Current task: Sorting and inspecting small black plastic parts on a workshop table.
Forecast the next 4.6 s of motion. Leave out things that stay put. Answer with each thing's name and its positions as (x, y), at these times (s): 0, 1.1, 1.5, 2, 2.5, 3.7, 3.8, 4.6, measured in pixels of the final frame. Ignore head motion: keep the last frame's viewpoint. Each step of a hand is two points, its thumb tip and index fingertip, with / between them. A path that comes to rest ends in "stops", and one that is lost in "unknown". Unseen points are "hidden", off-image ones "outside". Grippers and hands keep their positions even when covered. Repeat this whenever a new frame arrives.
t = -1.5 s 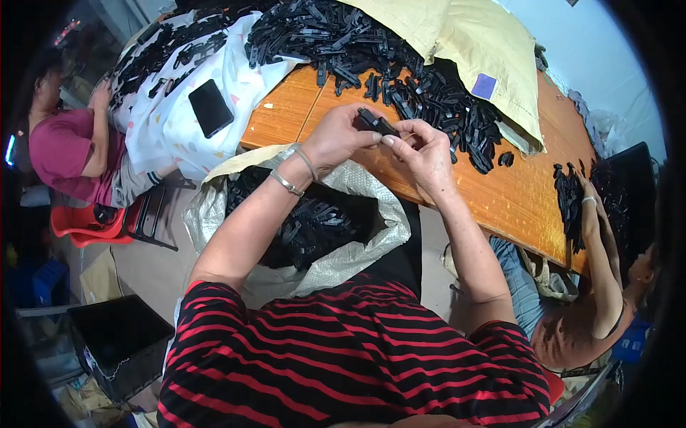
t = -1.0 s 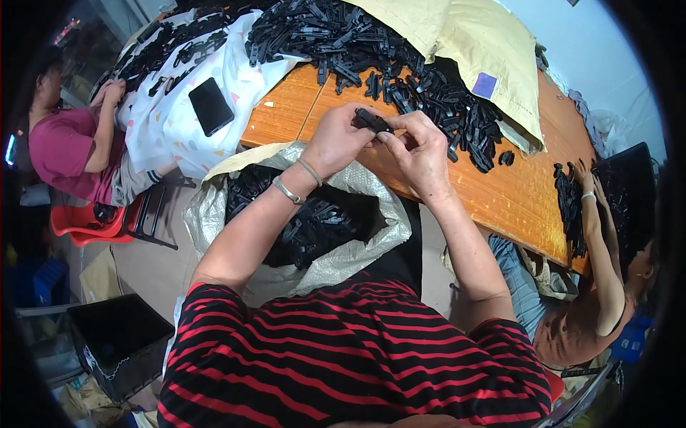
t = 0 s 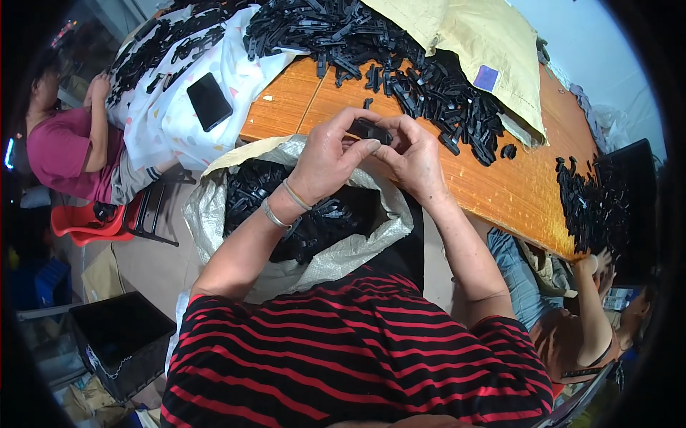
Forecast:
black plastic clip assembly: (371, 132) (357, 133) (360, 144) (326, 165) hidden hidden hidden hidden
long black plastic clip base: (367, 109) (367, 109) (367, 109) (367, 109) (367, 109) (370, 117) (368, 116) (358, 124)
curved black plastic clip cover: hidden (448, 144) (448, 144) (448, 144) (449, 140) (388, 119) (387, 119) (362, 124)
left hand: (375, 142)/(375, 121) (360, 140)/(363, 125) (367, 156)/(367, 132) (340, 170)/(341, 163) (335, 130)/(340, 119) (377, 129)/(379, 117) (375, 127)/(377, 115) (374, 136)/(367, 110)
right hand: (373, 148)/(380, 129) (374, 144)/(375, 128) (359, 155)/(372, 139) (327, 187)/(350, 171) (448, 146)/(454, 139) (390, 128)/(391, 118) (390, 129)/(391, 118) (376, 140)/(378, 125)

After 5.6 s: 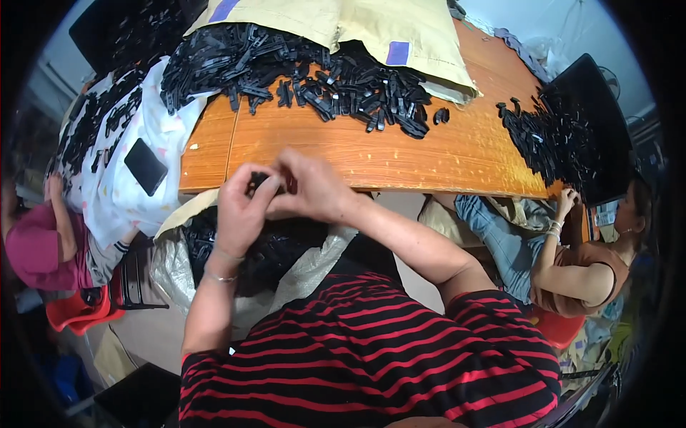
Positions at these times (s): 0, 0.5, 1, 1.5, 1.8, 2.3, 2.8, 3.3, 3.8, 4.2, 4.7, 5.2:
long black plastic clip base: hidden hidden (310, 118) (292, 131) (296, 128) (294, 138) (289, 134) (285, 148) (279, 145) (277, 152) (277, 154) (270, 157)
curved black plastic clip cover: hidden hidden (338, 115) (339, 118) (313, 117) (307, 129) (297, 132) (290, 145) (285, 143) (282, 149) (286, 137) (275, 154)
left hand: (277, 181)/(278, 177) (303, 123)/(312, 110) (302, 122)/(297, 117) (301, 132)/(293, 127) (310, 132)/(299, 121) (294, 142)/(294, 125) (297, 140)/(291, 118) (289, 152)/(289, 132) (283, 149)/(278, 129) (280, 155)/(278, 135) (275, 155)/(271, 131) (276, 160)/(266, 130)
right hand: (270, 202)/(278, 173) (348, 115)/(351, 110) (340, 124)/(344, 115) (334, 124)/(338, 116) (309, 121)/(316, 113) (309, 139)/(309, 130) (305, 142)/(307, 130) (297, 159)/(300, 141) (291, 158)/(298, 141) (291, 156)/(294, 140) (293, 144)/(292, 133) (283, 162)/(285, 148)

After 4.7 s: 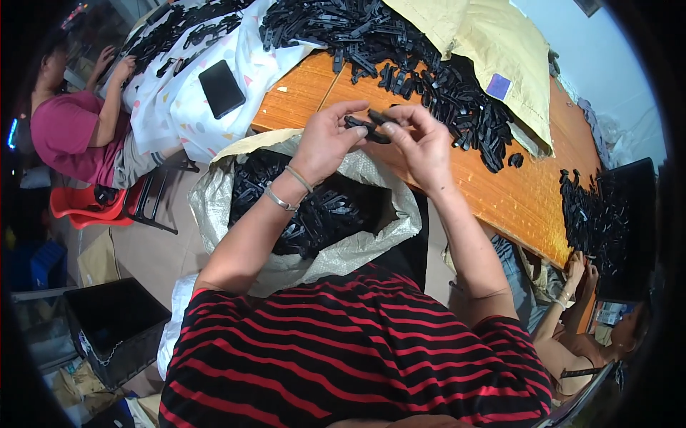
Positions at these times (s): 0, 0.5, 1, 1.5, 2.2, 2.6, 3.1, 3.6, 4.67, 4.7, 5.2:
long black plastic clip base: (366, 129) (360, 130) (351, 134) hidden hidden hidden hidden hidden hidden hidden hidden
curved black plastic clip cover: (382, 118) (367, 129) (357, 133) hidden hidden hidden hidden hidden hidden hidden hidden
curved black plastic clip cover: (403, 110) (403, 110) (403, 110) (399, 110) (395, 125) (372, 94) (365, 103) (366, 106) hidden hidden hidden
long black plastic clip base: hidden hidden hidden hidden (333, 73) (352, 93) (349, 101) (356, 106) hidden hidden hidden
left hand: (365, 129)/(367, 106) (368, 135)/(366, 103) (358, 141)/(360, 99) (337, 87)/(339, 79) (324, 75)/(321, 69) (359, 98)/(361, 86) (360, 107)/(359, 92) (363, 115)/(368, 89) (365, 75)/(358, 71) (366, 77)/(359, 73) (363, 90)/(359, 78)
right hand: (386, 127)/(388, 116) (369, 139)/(377, 127) (352, 152)/(370, 138) (402, 117)/(400, 104) (399, 132)/(405, 124) (374, 97)/(373, 82) (373, 109)/(374, 95) (365, 121)/(377, 109) (414, 91)/(408, 83) (413, 93)/(407, 83) (408, 105)/(406, 94)

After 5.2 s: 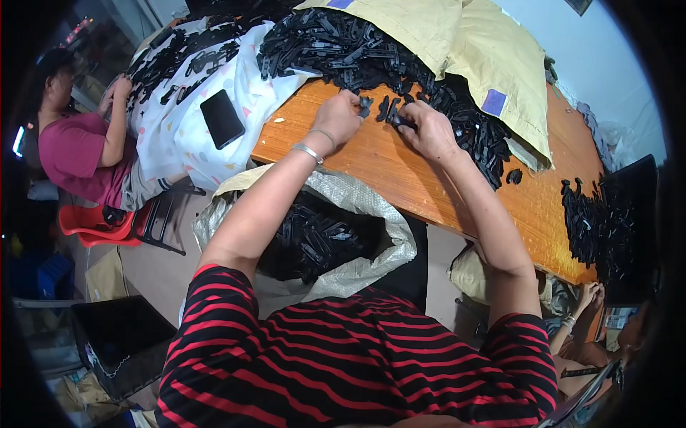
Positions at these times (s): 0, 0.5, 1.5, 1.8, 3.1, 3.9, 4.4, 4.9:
long black plastic clip base: (364, 107) (371, 126) (376, 152) (367, 151) (365, 149) (321, 227) hidden hidden
curved black plastic clip cover: (401, 121) (392, 123) (384, 152) (376, 149) (374, 149) (325, 228) hidden hidden
long black plastic clip base: (383, 109) (383, 109) (383, 109) (383, 109) (383, 109) (383, 109) (379, 111) (363, 134)
curved black plastic clip cover: hidden hidden hidden hidden hidden hidden (403, 118) (394, 157)
left hand: (358, 116)/(354, 104) (368, 129)/(374, 124) (374, 159)/(382, 153) (374, 163)/(380, 152) (376, 154)/(377, 129) (307, 222)/(314, 214) (376, 121)/(365, 115) (354, 127)/(351, 122)
right hand: (402, 129)/(400, 117) (395, 128)/(395, 115) (377, 165)/(381, 144) (377, 166)/(384, 142) (378, 158)/(375, 143) (361, 197)/(355, 184) (408, 126)/(405, 121) (396, 162)/(397, 151)

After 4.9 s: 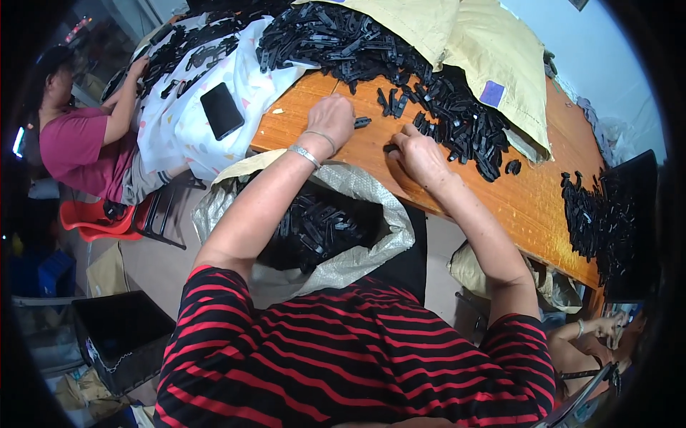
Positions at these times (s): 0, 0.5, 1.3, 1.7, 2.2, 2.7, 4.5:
long black plastic clip base: (360, 123) (369, 119) (374, 119) (367, 129) hidden hidden hidden
curved black plastic clip cover: (392, 148) (405, 123) (381, 123) (373, 128) hidden hidden hidden
long black plastic clip base: hidden (381, 102) (381, 102) (381, 102) (381, 102) (379, 106) (370, 134)
curved black plastic clip cover: hidden hidden hidden hidden hidden (414, 121) (385, 135)
left hand: (353, 119)/(349, 114) (370, 123)/(372, 118) (378, 131)/(379, 114) (378, 136)/(376, 121) (335, 160)/(335, 165) (380, 102)/(383, 97) (374, 137)/(379, 124)
right hand: (394, 153)/(395, 142) (400, 134)/(400, 122) (383, 136)/(387, 121) (374, 140)/(384, 122) (390, 157)/(392, 152) (420, 120)/(411, 117) (383, 140)/(381, 128)

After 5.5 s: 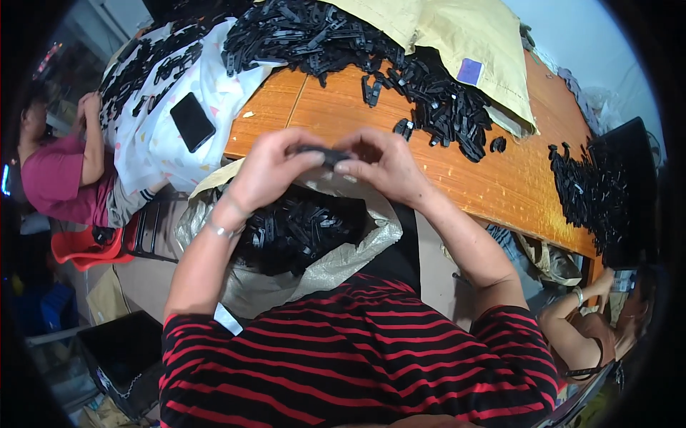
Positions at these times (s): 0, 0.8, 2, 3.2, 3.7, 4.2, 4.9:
long black plastic clip base: (366, 89) (361, 94) (347, 107) (342, 112) (336, 114) hidden hidden
curved black plastic clip cover: (407, 131) (392, 119) (361, 105) (352, 111) (346, 116) hidden hidden
curved black plastic clip cover: (399, 127) (383, 131) (367, 140) (367, 140) (367, 140) (367, 140) (376, 141)
left hand: (313, 161)/(319, 149) (360, 93)/(362, 90) (345, 110)/(348, 99) (344, 116)/(335, 89) (343, 123)/(337, 91) (273, 212)/(284, 198) (380, 98)/(369, 91)
right hand: (341, 166)/(343, 146) (395, 127)/(394, 120) (375, 109)/(377, 98) (358, 126)/(362, 108) (346, 127)/(354, 114) (359, 160)/(362, 152) (381, 146)/(375, 136)

